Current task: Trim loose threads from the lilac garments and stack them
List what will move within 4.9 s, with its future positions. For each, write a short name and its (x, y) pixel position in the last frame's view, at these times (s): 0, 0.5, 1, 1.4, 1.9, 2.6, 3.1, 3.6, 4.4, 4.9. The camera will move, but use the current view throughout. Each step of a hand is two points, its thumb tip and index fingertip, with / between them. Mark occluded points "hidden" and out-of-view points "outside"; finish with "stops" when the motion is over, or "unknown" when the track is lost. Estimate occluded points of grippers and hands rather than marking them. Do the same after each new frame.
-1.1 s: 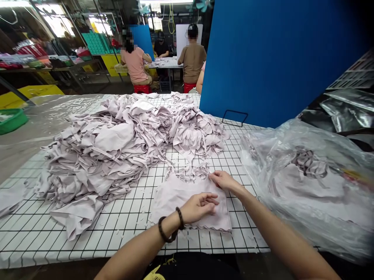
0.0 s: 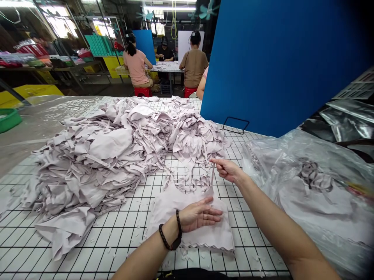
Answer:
left hand: (211, 206)/(212, 199) (196, 187)/(211, 192) (215, 208)/(215, 209) (218, 213)/(214, 218) (205, 208)/(202, 205) (204, 208)/(202, 208) (205, 208)/(202, 210) (193, 206)/(189, 202) (169, 195)/(177, 191) (171, 195)/(179, 193)
right hand: (213, 160)/(210, 160) (211, 195)/(202, 190) (217, 198)/(208, 182) (213, 214)/(214, 214) (210, 201)/(209, 203) (205, 204)/(204, 208) (208, 205)/(209, 206) (184, 180)/(184, 180) (167, 151)/(167, 152) (178, 185)/(170, 184)

